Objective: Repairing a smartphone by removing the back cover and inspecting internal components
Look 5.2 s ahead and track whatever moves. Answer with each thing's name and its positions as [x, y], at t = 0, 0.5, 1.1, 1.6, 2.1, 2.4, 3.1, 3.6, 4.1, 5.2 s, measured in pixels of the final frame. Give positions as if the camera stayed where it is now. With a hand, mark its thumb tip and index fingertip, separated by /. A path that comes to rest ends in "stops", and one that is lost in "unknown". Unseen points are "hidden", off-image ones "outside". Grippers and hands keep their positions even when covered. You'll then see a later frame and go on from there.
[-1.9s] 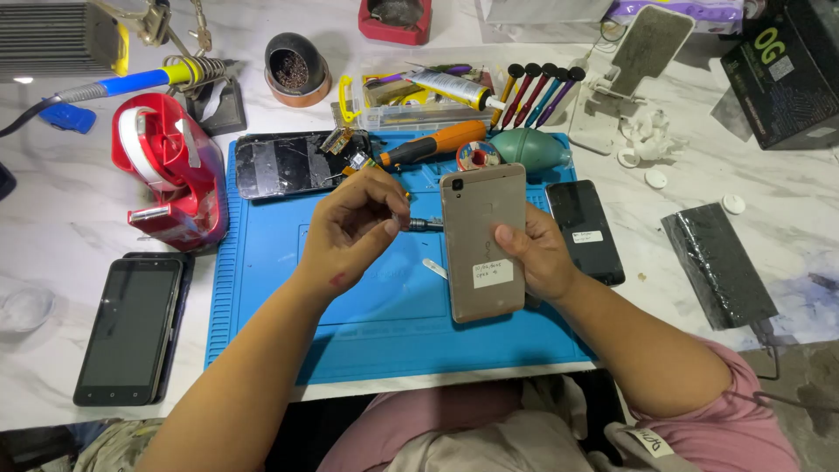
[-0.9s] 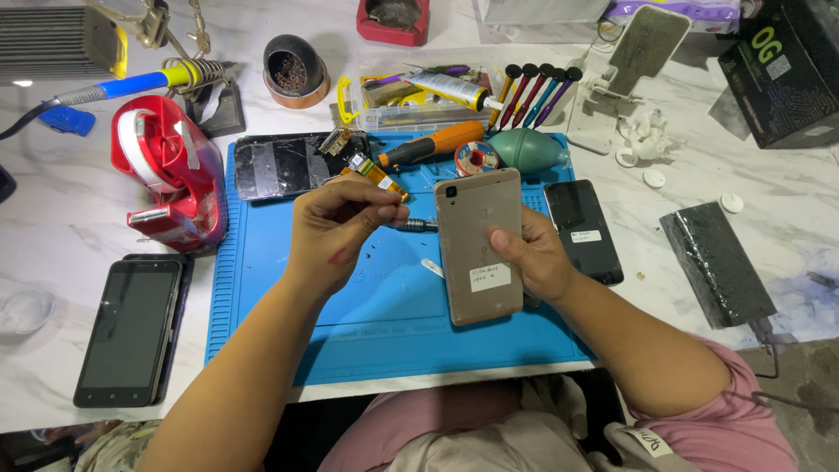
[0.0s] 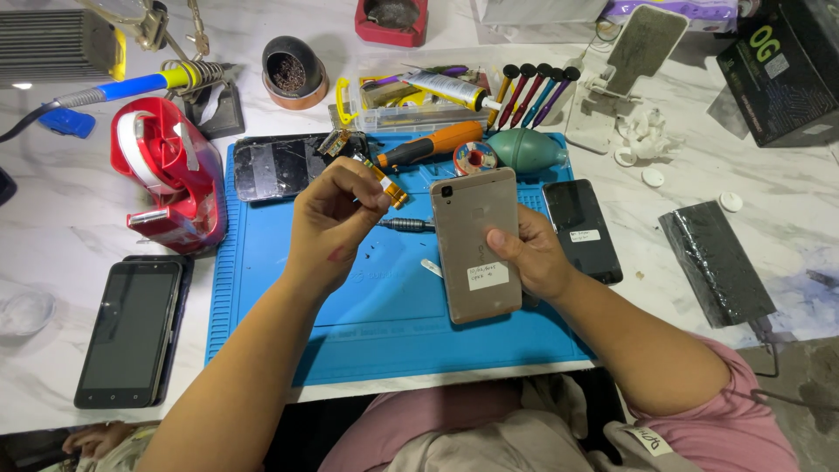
gold smartphone with white label: [477, 245] [476, 245] [476, 244] [472, 246] [466, 250] [466, 251] [467, 251] [466, 251] [468, 249] [492, 216]
left hand: [390, 195]/[376, 203] [411, 224]/[401, 214] [407, 211]/[404, 205] [398, 206]/[394, 234] [407, 206]/[397, 203] [412, 213]/[407, 209] [394, 197]/[422, 177] [421, 223]/[398, 226] [417, 217]/[420, 211] [419, 215]/[419, 218]
right hand: [486, 225]/[482, 232] [483, 226]/[483, 236] [483, 226]/[484, 234] [481, 230]/[479, 240] [474, 236]/[472, 247] [472, 239]/[470, 247] [472, 239]/[472, 250] [473, 238]/[472, 250] [474, 234]/[477, 248] [505, 186]/[497, 188]

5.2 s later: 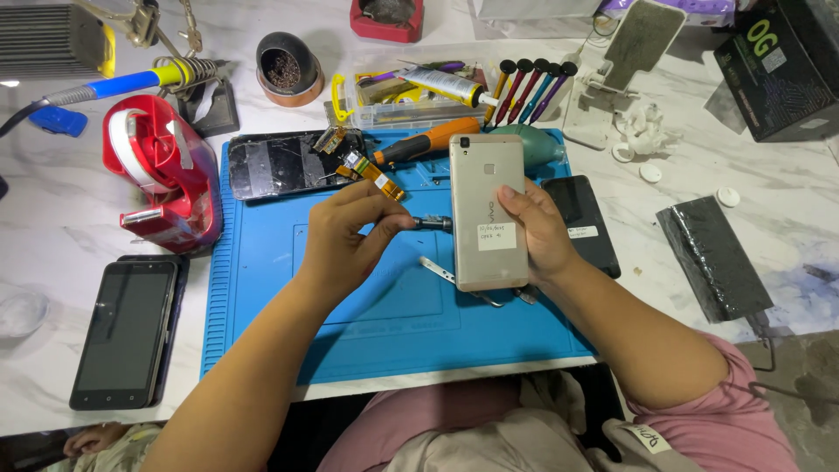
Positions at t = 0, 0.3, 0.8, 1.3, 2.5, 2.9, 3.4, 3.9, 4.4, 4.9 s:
gold smartphone with white label: [489, 212] [489, 213] [487, 213] [476, 224] [466, 232] [464, 232] [465, 229] stops
left hand: [415, 212]/[415, 216] [413, 219]/[427, 213] [410, 206]/[407, 208] [431, 248]/[438, 228] [429, 249]/[433, 241] [422, 250]/[425, 242] [411, 242]/[425, 238] [446, 239]/[438, 231] [442, 249]/[443, 235] [444, 256]/[444, 240]
right hand: [501, 182]/[494, 184] [502, 183]/[492, 184] [500, 185]/[490, 185] [480, 206]/[482, 222] [472, 220]/[477, 243] [470, 219]/[476, 241] [474, 219]/[480, 241] [478, 209]/[477, 228] [484, 209]/[478, 224] [484, 213]/[476, 224]

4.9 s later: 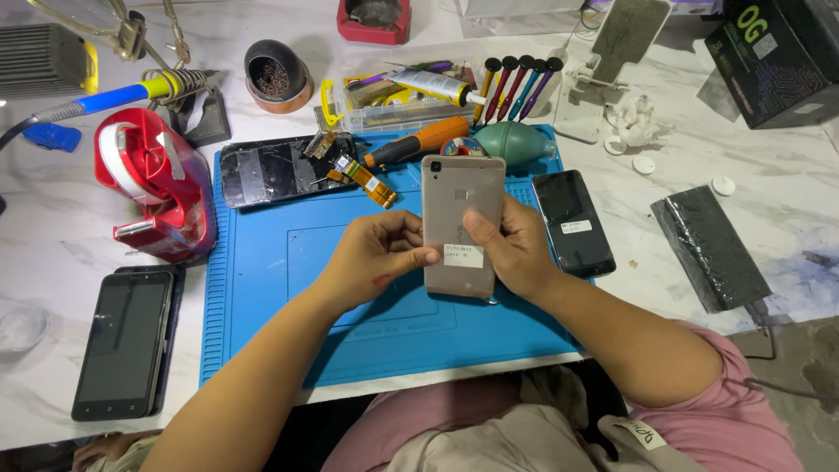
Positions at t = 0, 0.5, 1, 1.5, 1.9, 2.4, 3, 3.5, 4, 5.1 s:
gold smartphone with white label: [461, 226] [468, 230] [464, 230] [469, 235] [481, 226] [479, 216] [490, 199] [479, 210] [478, 215] [476, 216]
left hand: [437, 256]/[436, 240] [439, 268]/[441, 253] [439, 266]/[436, 251] [447, 264]/[451, 256] [438, 245]/[434, 233] [437, 246]/[429, 238] [441, 248]/[434, 240] [439, 262]/[434, 247] [432, 258]/[435, 243] [414, 255]/[436, 246]
right hand: [473, 211]/[466, 222] [474, 204]/[468, 205] [474, 204]/[468, 205] [475, 204]/[464, 205] [495, 199]/[483, 197] [496, 197]/[487, 194] [509, 173]/[500, 174] [494, 185]/[487, 184] [486, 208]/[486, 221] [486, 204]/[487, 225]

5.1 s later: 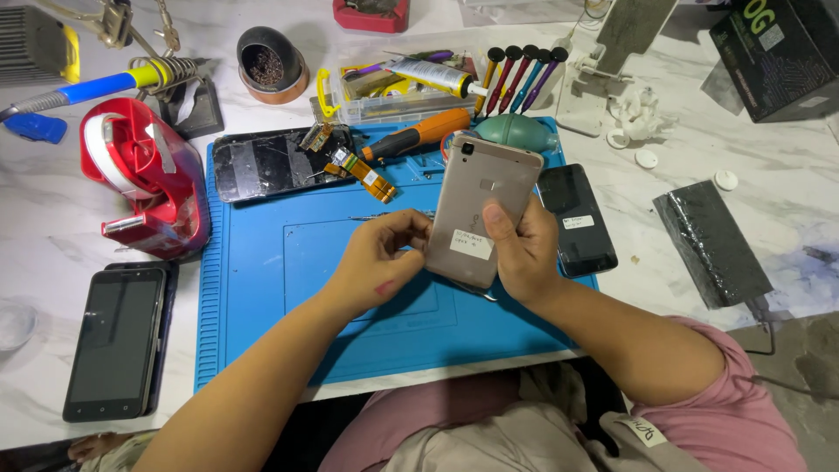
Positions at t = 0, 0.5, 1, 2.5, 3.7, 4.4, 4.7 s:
gold smartphone with white label: [480, 212] [472, 220] [479, 215] [472, 220] [484, 207] [501, 206] [497, 212]
left hand: [415, 251]/[437, 242] [423, 252]/[430, 247] [422, 253]/[434, 245] [417, 256]/[430, 250] [442, 240]/[441, 235] stops
right hand: [490, 200]/[491, 221] [481, 210]/[482, 230] [490, 201]/[488, 225] [483, 207]/[482, 227] [493, 194]/[491, 216] [501, 214]/[504, 230] [491, 219]/[496, 237]

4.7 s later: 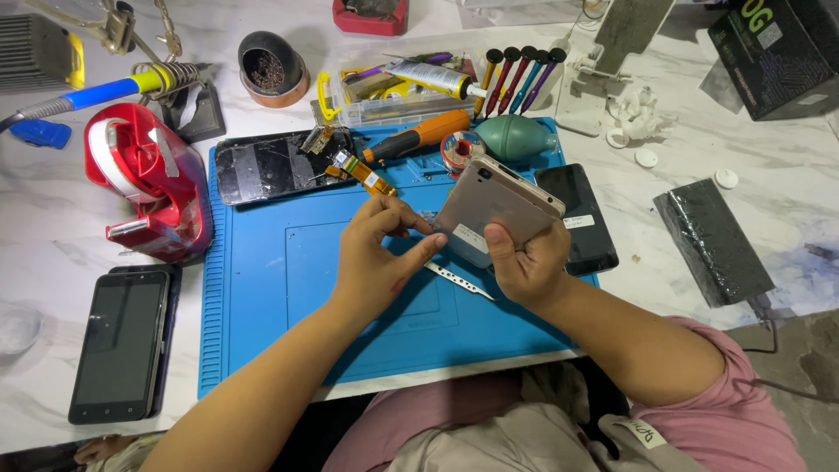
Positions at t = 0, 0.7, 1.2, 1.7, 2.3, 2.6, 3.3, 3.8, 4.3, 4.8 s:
gold smartphone with white label: [496, 210] [484, 207] [493, 190] [590, 121] [503, 192] [495, 196] [516, 191] [496, 217] stops
left hand: [444, 235]/[424, 235] [430, 238]/[423, 242] [432, 253]/[423, 255] [419, 244]/[410, 256] [438, 238]/[414, 232] [442, 242]/[423, 233] [447, 256]/[448, 235] [440, 260]/[438, 253] [432, 264]/[430, 262] [427, 260]/[435, 263]
right hand: [489, 217]/[495, 235] [489, 210]/[495, 222] [496, 169]/[493, 185] [615, 119]/[605, 113] [518, 171]/[507, 162] [506, 175]/[499, 172] [525, 186]/[522, 192] [508, 220]/[505, 230] [511, 223]/[505, 232] [511, 225]/[511, 238]

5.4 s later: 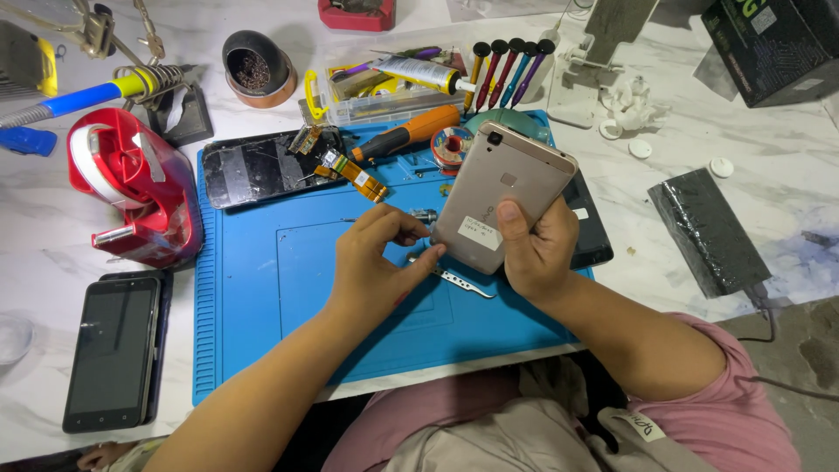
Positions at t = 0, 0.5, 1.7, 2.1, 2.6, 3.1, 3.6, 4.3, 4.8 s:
gold smartphone with white label: [502, 198] [494, 208] [474, 229] [477, 206] [479, 199] [472, 204] [474, 224] [482, 223] [481, 227]
left hand: [438, 243]/[426, 235] [426, 237]/[419, 245] [390, 200]/[387, 205] [414, 225]/[414, 220] [437, 249]/[435, 231] [429, 241]/[404, 255] [349, 179]/[323, 180] [382, 209]/[401, 188] [415, 227]/[396, 222]
right hand: [510, 199]/[510, 218] [498, 217]/[498, 232] [484, 198]/[470, 191] [490, 175]/[474, 172] [491, 169]/[480, 171] [484, 177]/[468, 174] [479, 192]/[463, 189] [490, 184]/[473, 186] [489, 194]/[470, 191]

